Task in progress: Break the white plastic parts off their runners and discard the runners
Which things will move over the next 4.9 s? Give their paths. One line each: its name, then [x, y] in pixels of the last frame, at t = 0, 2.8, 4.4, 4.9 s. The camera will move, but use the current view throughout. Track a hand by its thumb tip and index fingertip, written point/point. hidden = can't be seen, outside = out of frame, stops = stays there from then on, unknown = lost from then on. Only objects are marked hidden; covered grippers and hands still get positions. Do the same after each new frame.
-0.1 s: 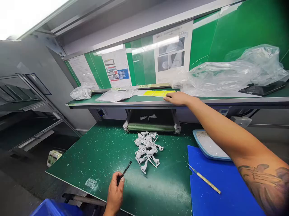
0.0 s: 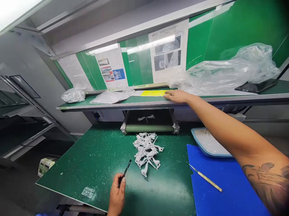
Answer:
black pen: [126, 170] [163, 209] hidden hidden
left hand: [124, 179]/[123, 178] outside outside unknown
right hand: [164, 96]/[164, 94] outside outside outside

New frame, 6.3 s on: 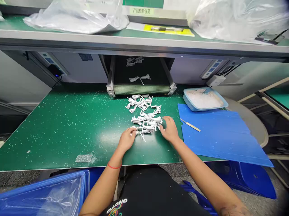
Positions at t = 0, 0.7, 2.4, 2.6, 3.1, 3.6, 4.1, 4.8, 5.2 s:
white plastic runner: [143, 131] [133, 141] [148, 138] [223, 114] hidden hidden hidden hidden hidden
white plastic runner: hidden hidden [142, 119] [142, 119] [141, 137] [138, 138] [142, 137] [231, 109] hidden
white curved plastic part: hidden [126, 141] [137, 138] [138, 148] stops
white curved plastic part: hidden hidden [136, 116] [136, 116] [133, 135] [126, 134] [129, 135] [131, 138] [131, 138]
white curved plastic part: hidden hidden [149, 124] [149, 124] [147, 140] [147, 139] [147, 139] [157, 136] [157, 136]
left hand: [135, 130]/[137, 130] [128, 141]/[129, 140] [137, 140]/[136, 130] [138, 130]/[138, 120] [132, 135]/[133, 134] [128, 134]/[130, 133] [133, 135]/[134, 135] [135, 111]/[137, 108] [133, 125]/[134, 126]
right hand: [161, 124]/[162, 117] [142, 140]/[142, 134] [157, 139]/[159, 141] [222, 121]/[227, 122] [145, 140]/[145, 137] [140, 142]/[143, 141] [146, 140]/[146, 140] [219, 120]/[228, 118] [145, 132]/[145, 123]

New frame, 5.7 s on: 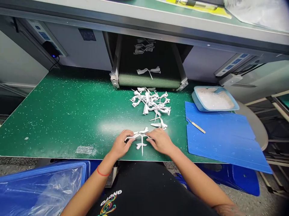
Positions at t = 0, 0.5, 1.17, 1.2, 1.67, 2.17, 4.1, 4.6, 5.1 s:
white plastic runner: [142, 139] [242, 122] hidden hidden hidden hidden hidden hidden hidden
white plastic runner: hidden hidden [142, 134] [141, 134] [141, 134] outside [206, 158] outside hidden
white curved plastic part: [131, 137] [142, 134] hidden hidden hidden hidden hidden hidden hidden
white curved plastic part: hidden hidden [131, 132] [131, 132] [131, 132] [141, 121] hidden hidden hidden
left hand: [133, 138]/[134, 137] [149, 112]/[144, 109] [133, 132]/[135, 129] [134, 133]/[135, 129] [134, 134]/[135, 130] [149, 129]/[147, 122] unknown
right hand: [148, 139]/[146, 133] [234, 130]/[242, 131] [146, 135]/[147, 133] [146, 134]/[147, 134] [149, 134]/[148, 132] outside [205, 157]/[204, 157] outside [229, 138]/[226, 133]

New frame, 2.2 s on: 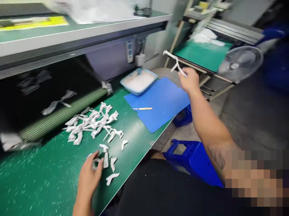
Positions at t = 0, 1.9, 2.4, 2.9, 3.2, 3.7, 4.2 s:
white plastic runner: [176, 62] [177, 117] [198, 86] hidden hidden hidden hidden
white plastic runner: [110, 130] [110, 130] [110, 130] [110, 130] [113, 134] [117, 125] [121, 151]
right hand: [178, 74]/[180, 75] [176, 117]/[175, 118] [200, 80]/[199, 81] [162, 107]/[159, 104] [119, 138]/[118, 134] [123, 123]/[121, 125] [125, 147]/[123, 150]

